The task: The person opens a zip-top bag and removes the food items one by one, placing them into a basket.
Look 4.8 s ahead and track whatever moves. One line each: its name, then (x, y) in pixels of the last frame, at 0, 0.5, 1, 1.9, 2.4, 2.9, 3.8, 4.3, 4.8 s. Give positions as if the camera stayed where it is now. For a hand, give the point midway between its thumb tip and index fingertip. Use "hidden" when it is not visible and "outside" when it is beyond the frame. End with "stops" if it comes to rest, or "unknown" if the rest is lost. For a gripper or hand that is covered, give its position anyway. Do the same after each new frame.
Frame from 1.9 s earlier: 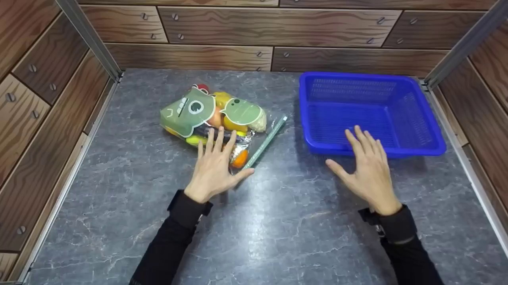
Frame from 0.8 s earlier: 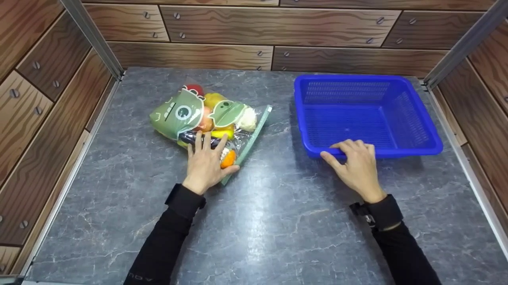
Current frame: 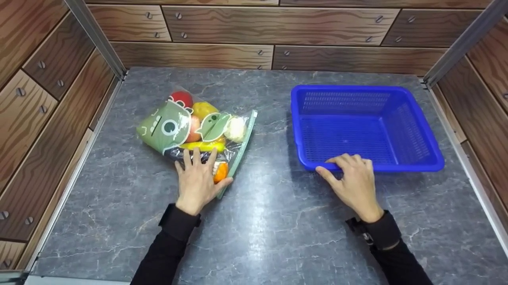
clear zip-top bag with green cartoon print: (200, 135) (200, 139) (201, 140) (202, 140) (202, 139) (207, 140) (221, 142) (228, 145) (249, 153)
white toy vegetable: (236, 129) (236, 134) (237, 136) (237, 133) (237, 129) (242, 127) (253, 131) (254, 129) (283, 146)
dark purple toy eggplant: (189, 155) (190, 156) (194, 156) (191, 158) (188, 160) hidden hidden hidden (219, 166)
orange toy pepper: (220, 171) (220, 173) (215, 173) (216, 170) (213, 167) (214, 159) (206, 144) (210, 147) (220, 144)
left hand: (233, 166) (232, 170) (210, 177) (220, 183) (229, 190) (224, 179) (219, 164) (209, 160) (196, 137)
right hand: (327, 170) (322, 169) (258, 171) (250, 158) (247, 159) (252, 149) (281, 125) (294, 118) (317, 118)

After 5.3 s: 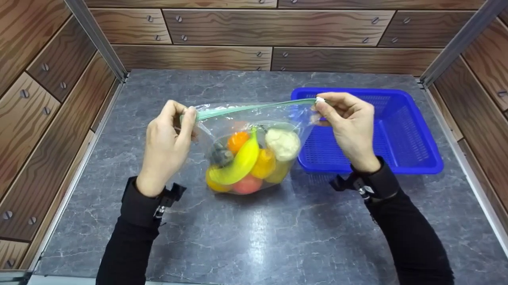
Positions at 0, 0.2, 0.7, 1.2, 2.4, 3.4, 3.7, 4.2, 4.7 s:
orange toy pepper: (239, 142) (248, 142) hidden hidden hidden (247, 146) stops
left hand: (202, 120) (207, 114) (299, 138) (315, 116) (294, 120) (249, 119) (225, 117) (206, 117) (213, 117)
right hand: (322, 105) (319, 105) (313, 107) (315, 111) (319, 112) (330, 109) (332, 108) (334, 107) (280, 118)

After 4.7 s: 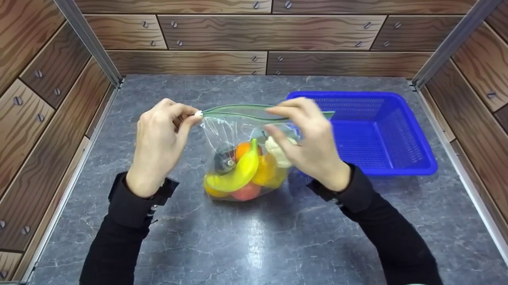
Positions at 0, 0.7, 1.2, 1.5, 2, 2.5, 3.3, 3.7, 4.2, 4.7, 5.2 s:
clear zip-top bag with green cartoon print: (248, 153) (252, 165) (252, 171) (252, 175) (252, 161) (253, 154) (255, 164) (252, 160) (262, 161) stops
white toy vegetable: (277, 151) hidden hidden hidden (274, 162) (271, 154) (260, 148) (256, 145) (315, 142) (336, 115) (318, 123)
dark purple toy eggplant: (225, 160) (228, 173) (229, 175) (229, 176) (229, 176) (233, 176) (246, 187) (249, 183) (254, 187) stops
orange toy pepper: (245, 150) (248, 162) (250, 167) (251, 172) (246, 170) (243, 162) (243, 164) (234, 158) (241, 161) stops
yellow-orange toy gourd: (265, 169) (271, 182) (274, 189) (273, 186) (273, 182) (272, 179) (273, 184) (270, 177) (276, 176) stops
left hand: (209, 122) (236, 130) (265, 147) (260, 166) (247, 123) (244, 109) (260, 124) (255, 122) (264, 125) (262, 127) (259, 128)
right hand: (276, 123) (278, 152) (281, 163) (279, 167) (289, 179) (299, 166) (262, 162) (256, 150) (314, 150) (336, 123) (320, 130)

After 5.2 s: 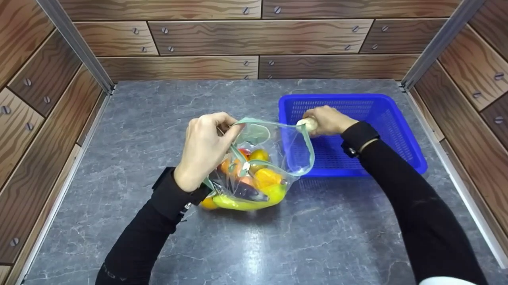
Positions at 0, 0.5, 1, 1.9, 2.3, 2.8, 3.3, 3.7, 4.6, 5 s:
dark purple toy eggplant: (246, 192) (245, 190) (247, 191) (246, 193) (248, 195) (254, 178) (259, 163) (301, 143) (358, 120) (348, 127)
orange toy pepper: (230, 166) (230, 166) (231, 166) (231, 167) (230, 163) (232, 154) (237, 154) (238, 158) stops
right hand: (312, 133) (314, 132) (314, 111) (249, 175) (242, 190) (252, 175) (266, 164) (315, 146) (371, 126) (361, 132)

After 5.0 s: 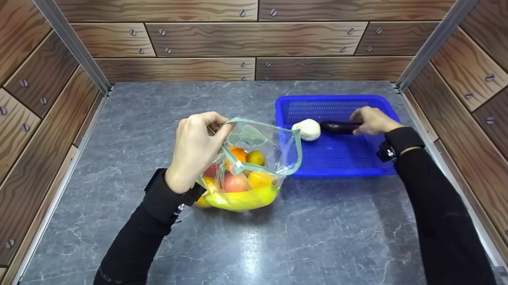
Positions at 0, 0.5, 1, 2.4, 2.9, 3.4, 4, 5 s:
orange toy pepper: (236, 158) (235, 156) (236, 157) (235, 159) (244, 156) (252, 153) (312, 139) (302, 137)
right hand: (357, 132) (357, 137) (351, 127) (242, 159) unknown

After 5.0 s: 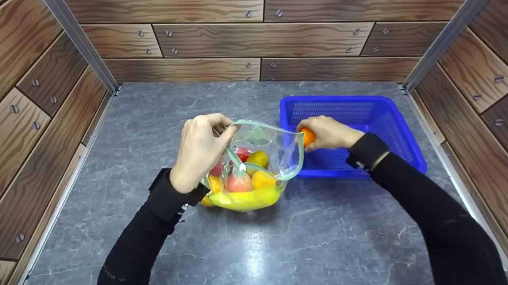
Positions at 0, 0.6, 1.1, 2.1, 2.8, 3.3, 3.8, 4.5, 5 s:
orange toy pepper: (306, 138) (303, 146) stops
yellow-orange toy gourd: (264, 180) (264, 180) (265, 180) (265, 178) hidden hidden hidden (298, 149) (329, 137)
right hand: (307, 146) (308, 154) (308, 128) (259, 167) (267, 179) (258, 177) (258, 170) (298, 157) (328, 142)

